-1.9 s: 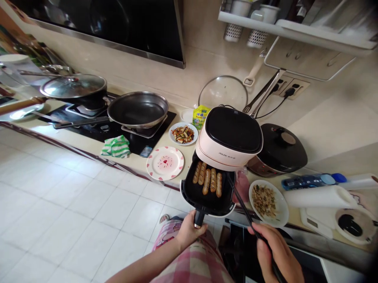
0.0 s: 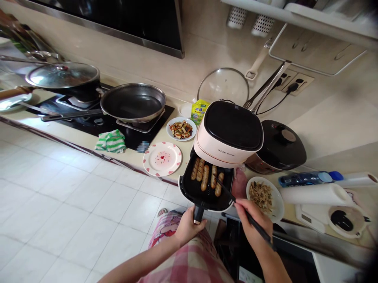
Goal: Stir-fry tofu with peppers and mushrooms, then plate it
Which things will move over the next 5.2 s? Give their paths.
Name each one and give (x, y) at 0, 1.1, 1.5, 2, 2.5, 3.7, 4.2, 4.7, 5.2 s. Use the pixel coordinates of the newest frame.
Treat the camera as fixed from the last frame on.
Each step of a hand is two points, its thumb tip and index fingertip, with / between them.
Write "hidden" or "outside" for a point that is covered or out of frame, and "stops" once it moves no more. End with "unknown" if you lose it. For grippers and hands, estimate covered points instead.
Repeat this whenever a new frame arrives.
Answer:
pair of black chopsticks: (246, 215) (230, 212) (234, 219) (237, 213) (230, 208) (235, 203) (241, 214) (229, 208) (239, 210)
right hand: (236, 205)/(234, 202) (227, 206)/(224, 205) (233, 217)/(230, 215) (233, 211)/(231, 208) (227, 206)/(224, 205) (232, 201)/(230, 198) (240, 211)/(238, 209) (224, 201)/(224, 203) (231, 203)/(231, 200)

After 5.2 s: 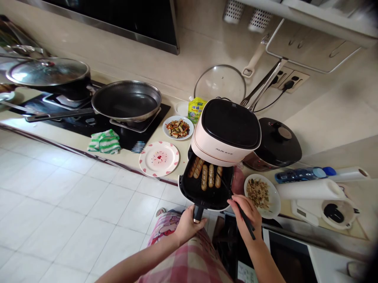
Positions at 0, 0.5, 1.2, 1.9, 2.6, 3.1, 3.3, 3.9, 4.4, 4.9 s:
pair of black chopsticks: (239, 208) (226, 213) (243, 213) (242, 207) (230, 218) (235, 221) (217, 218) (221, 205) (224, 215) (231, 201)
browned sausage: (198, 168) (198, 168) (198, 168) (198, 168) (198, 168) (198, 168) (198, 168) (203, 170) (202, 178) (201, 176)
right hand: (230, 201)/(230, 198) (219, 210)/(220, 206) (234, 210)/(236, 207) (244, 205)/(240, 204) (224, 210)/(222, 209) (229, 215)/(228, 210) (210, 210)/(209, 206) (222, 201)/(218, 200) (219, 209)/(216, 207) (232, 194)/(228, 195)

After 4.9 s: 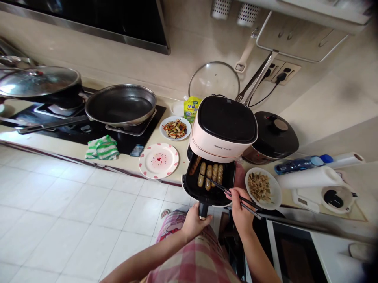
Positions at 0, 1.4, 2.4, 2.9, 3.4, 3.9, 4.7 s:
pair of black chopsticks: (233, 197) (229, 209) (209, 214) (218, 194) (217, 209) (215, 199) (234, 199)
browned sausage: (195, 165) (195, 165) (194, 177) (195, 177) (195, 179) (198, 172) (198, 178)
right hand: (234, 189)/(230, 191) (229, 205)/(225, 204) (205, 207)/(203, 207) (217, 188)/(213, 191) (208, 201)/(206, 200) (209, 196)/(207, 194) (232, 197)/(229, 194)

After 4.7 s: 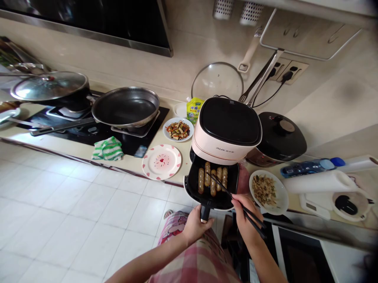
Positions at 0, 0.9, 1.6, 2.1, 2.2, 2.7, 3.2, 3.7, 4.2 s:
air fryer basket with black handle: (211, 185) (211, 184) (211, 185) (211, 185) (211, 184) (211, 185) (213, 184) (212, 181) (213, 176)
pair of black chopsticks: (236, 203) (242, 204) (243, 208) (248, 207) (250, 212) (239, 205) (248, 200) (244, 194) (255, 191)
browned sausage: (201, 181) (201, 181) (201, 181) (201, 181) (201, 181) (201, 181) (201, 181) (200, 178) (201, 172)
browned sausage: (213, 182) (215, 177) (216, 178) (216, 178) (216, 178) (216, 178) (213, 178) (211, 177) (215, 173)
left hand: (211, 219)/(209, 213) (213, 218)/(208, 213) (213, 218)/(209, 213) (213, 218)/(209, 213) (214, 218)/(209, 213) (214, 218)/(210, 213) (214, 219)/(210, 214) (214, 215)/(210, 210) (216, 206)/(210, 201)
right hand: (235, 201)/(232, 198) (239, 200)/(237, 199) (243, 203)/(239, 201) (248, 202)/(243, 200) (249, 203)/(243, 201) (235, 202)/(232, 201) (250, 197)/(245, 196) (248, 190)/(243, 191) (255, 186)/(250, 186)

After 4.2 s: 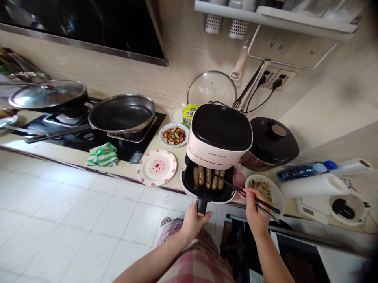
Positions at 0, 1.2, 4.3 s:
air fryer basket with black handle: (207, 182) (206, 177) (209, 168)
pair of black chopsticks: (248, 197) (244, 197) (235, 164)
left hand: (210, 212)/(205, 207) (213, 204)/(206, 199) (216, 177)/(210, 175)
right hand: (247, 191)/(243, 191) (240, 189)/(236, 189) (233, 167)/(236, 165)

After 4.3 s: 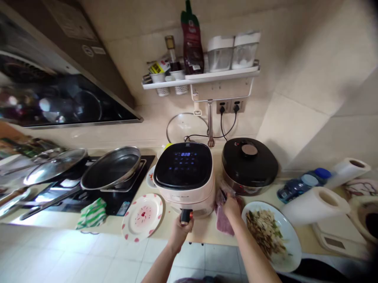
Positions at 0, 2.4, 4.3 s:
right hand: (221, 198)/(225, 195) (89, 197)/(90, 195) (34, 224)/(47, 221)

